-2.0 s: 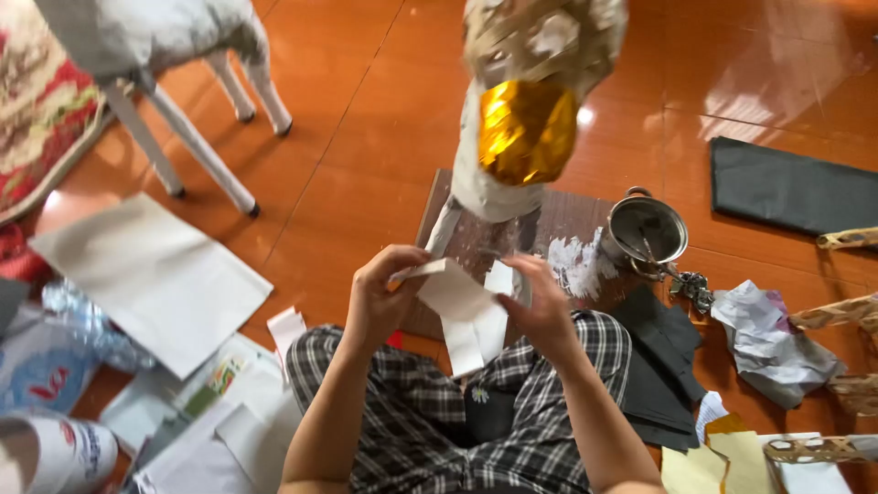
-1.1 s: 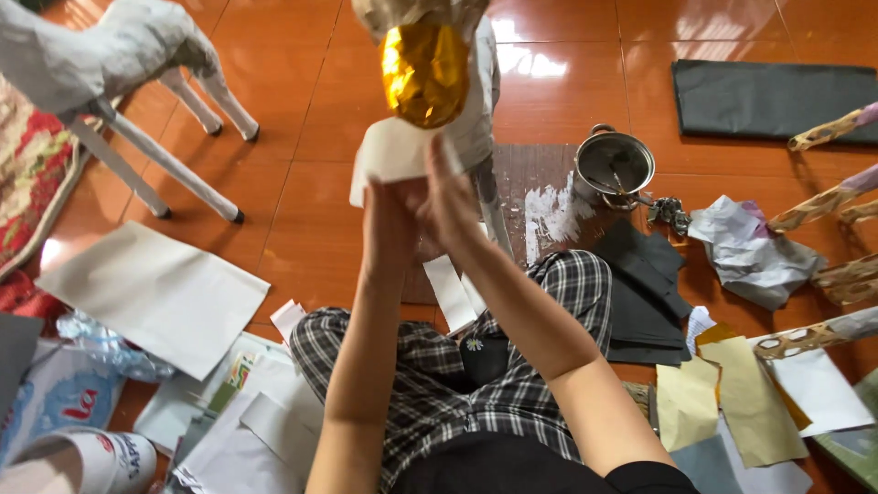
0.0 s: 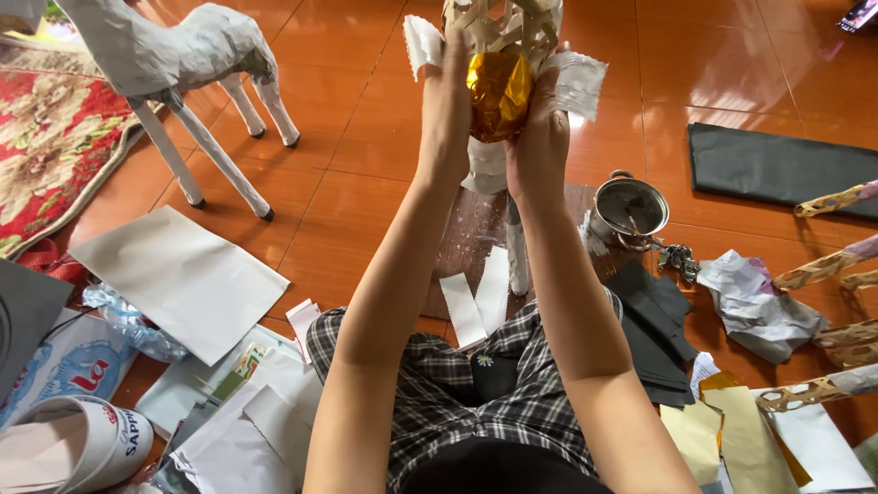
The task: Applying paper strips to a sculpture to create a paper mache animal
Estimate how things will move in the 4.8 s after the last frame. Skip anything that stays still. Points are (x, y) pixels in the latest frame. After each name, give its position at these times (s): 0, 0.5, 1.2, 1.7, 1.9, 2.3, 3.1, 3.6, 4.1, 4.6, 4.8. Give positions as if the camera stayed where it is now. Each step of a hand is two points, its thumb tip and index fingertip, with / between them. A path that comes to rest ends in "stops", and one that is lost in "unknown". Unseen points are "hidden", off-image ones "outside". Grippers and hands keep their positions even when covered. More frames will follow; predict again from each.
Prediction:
wide white paper strip: (505, 66) (561, 67) (523, 62) hidden hidden hidden (465, 35) (466, 39) (467, 42) (454, 51) (456, 56)
left hand: (460, 44)/(467, 37) (508, 63)/(476, 61) (506, 63)/outside (499, 57)/outside (509, 69)/outside (503, 60)/(450, 1) (467, 44)/(466, 17) (487, 29)/(464, 31) (456, 11)/(454, 19) (422, 49)/(467, 64) (419, 42)/(457, 47)
right hand: (556, 76)/(504, 77) (544, 75)/(516, 69) (508, 78)/outside (482, 93)/outside (495, 90)/(490, 8) outside (503, 8)/outside (505, 11)/outside outside/(506, 13) (461, 28)/(476, 38) (476, 72)/(482, 80)

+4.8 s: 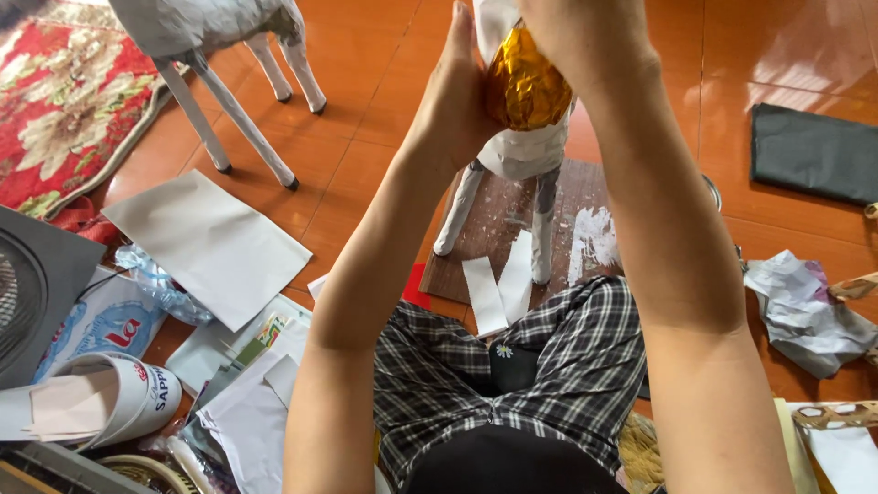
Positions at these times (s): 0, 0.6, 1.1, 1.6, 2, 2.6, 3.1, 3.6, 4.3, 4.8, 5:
paper mache horse with gold foil muzzle: (525, 130) (525, 130) (639, 27) (519, 20) (368, 152) (360, 160) (331, 157) stops
wide white paper strip: (494, 25) (586, 44) hidden hidden hidden hidden hidden hidden hidden hidden hidden
long white paper strip: (483, 295) (483, 295) (483, 295) (483, 295) (483, 295) (483, 295) (483, 295) (493, 318) (472, 326) (466, 318) (466, 319)
left hand: (453, 11)/(496, 15) (403, 246)/(410, 242) (413, 262)/(421, 260) (432, 255)/(405, 224) (378, 299)/(372, 280) (375, 324)/(376, 317) (392, 348)/(389, 344) (489, 316)/(479, 323) (484, 322)/(480, 310) (482, 311)/(475, 312) (487, 327)/(479, 312)
right hand: (516, 47)/(522, 57) (534, 267)/(516, 258) (542, 138)/(535, 153) (577, 119)/(592, 134) (478, 171)/(467, 156) (416, 152)/(408, 134) (493, 286)/(498, 285) (502, 350)/(504, 335) (645, 262)/(655, 260) unknown

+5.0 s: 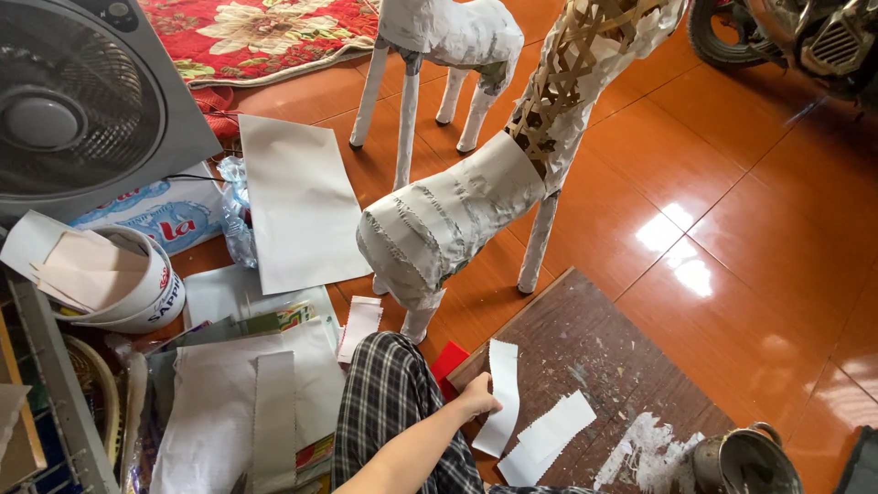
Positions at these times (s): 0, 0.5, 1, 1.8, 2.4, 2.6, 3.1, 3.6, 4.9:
long white paper strip: (501, 398) (499, 391) (506, 393) (514, 380) (519, 369) (529, 363) (541, 361) (544, 376) (531, 381)
thin glue brush: hidden (697, 473) (701, 477) (556, 395) (532, 374) (524, 426) (530, 465) (541, 371) (551, 381)
left hand: (499, 408)/(498, 388) (487, 392)/(494, 380) (499, 390)/(493, 380) (511, 392)/(503, 387) (494, 402)/(488, 395) (497, 384)/(492, 382) (510, 378)/(498, 374) (505, 398)/(496, 393) (489, 397)/(478, 395)

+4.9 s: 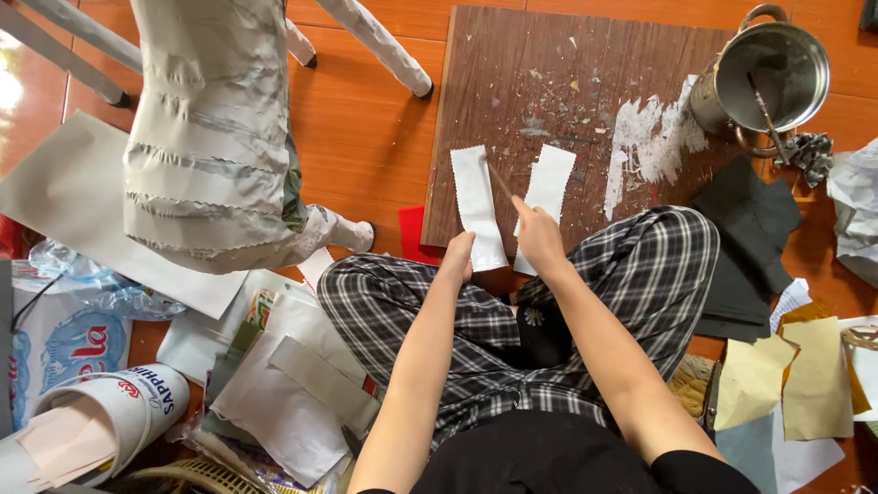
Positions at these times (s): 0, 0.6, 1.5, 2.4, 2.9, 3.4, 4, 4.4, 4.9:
long white paper strip: (477, 207) (466, 256) (477, 287) outside outside outside outside outside outside
thin glue brush: (502, 184) (737, 149) hidden hidden hidden hidden hidden hidden hidden
left hand: (474, 230)/(468, 231) (482, 246)/(492, 243) (464, 231)/(464, 223) (151, 154)/(140, 140) outside outside outside outside (394, 183)/(401, 175)
right hand: (522, 214)/(510, 196) (724, 121)/(723, 111) (516, 260)/(515, 256) (371, 99)/(373, 101) outside outside (260, 12)/outside (297, 36)/outside (557, 183)/(565, 177)

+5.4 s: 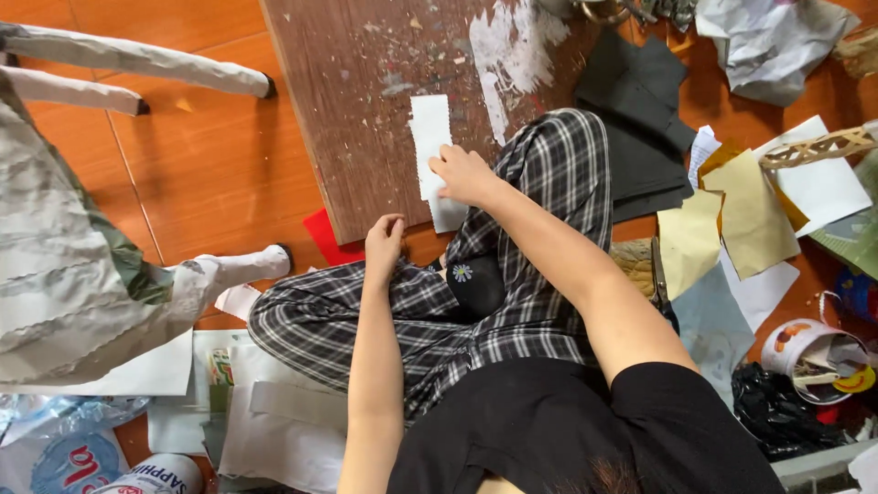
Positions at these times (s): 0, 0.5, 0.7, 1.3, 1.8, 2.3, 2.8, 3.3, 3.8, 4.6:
short white paper strip: (432, 141) (437, 142) (422, 159) (410, 203) (404, 204) (396, 211) (380, 209) (377, 209) (376, 209) (365, 212)
thin glue brush: hidden hidden hidden hidden outside (587, 11) (595, 3) (584, 23) (584, 20) (584, 16)
left hand: (400, 222)/(405, 215) (402, 216)/(408, 211) (405, 214)/(414, 212) (426, 197)/(418, 194) (414, 205)/(418, 212) (412, 212)/(409, 205) (401, 207)/(405, 194) (412, 219)/(399, 189) (413, 218)/(409, 195) (409, 212)/(402, 192)
right hand: (441, 191)/(439, 169) (445, 194)/(441, 178) (438, 194)/(439, 191) (536, 64)/(536, 59) (639, 3)/(643, 1) (588, 47)/(589, 39) (592, 40)/(598, 39) (585, 49)/(575, 53) (589, 42)/(590, 37) (592, 16)/(593, 19)

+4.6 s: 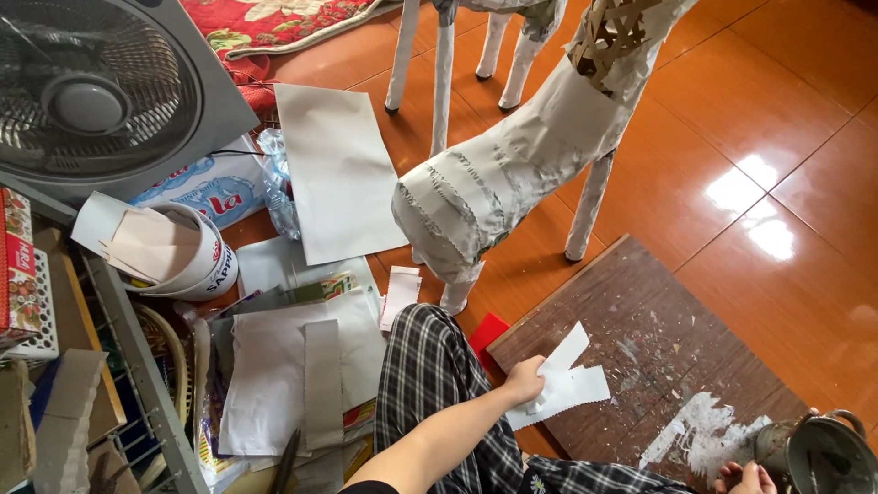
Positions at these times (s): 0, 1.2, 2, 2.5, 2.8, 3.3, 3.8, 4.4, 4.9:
thin glue brush: (759, 449) (761, 445) (768, 443) (692, 429) (589, 362) (572, 407) (585, 431) (593, 360) (596, 368)
left hand: (538, 378)/(547, 363) (542, 376)/(543, 360) (541, 378)/(545, 357) (552, 372)/(552, 363) (545, 371)/(547, 360) (541, 357)/(543, 355) (544, 355)/(541, 351) (537, 366)/(537, 363) (537, 369)/(538, 365)
right hand: (765, 457)/(761, 458) (754, 455)/(754, 457) (755, 453)/(755, 455) (682, 432)/(693, 430) (599, 406)/(596, 387) (582, 460)/(580, 438) (588, 485)/(585, 462) (590, 395)/(584, 380) (592, 403)/(586, 386)

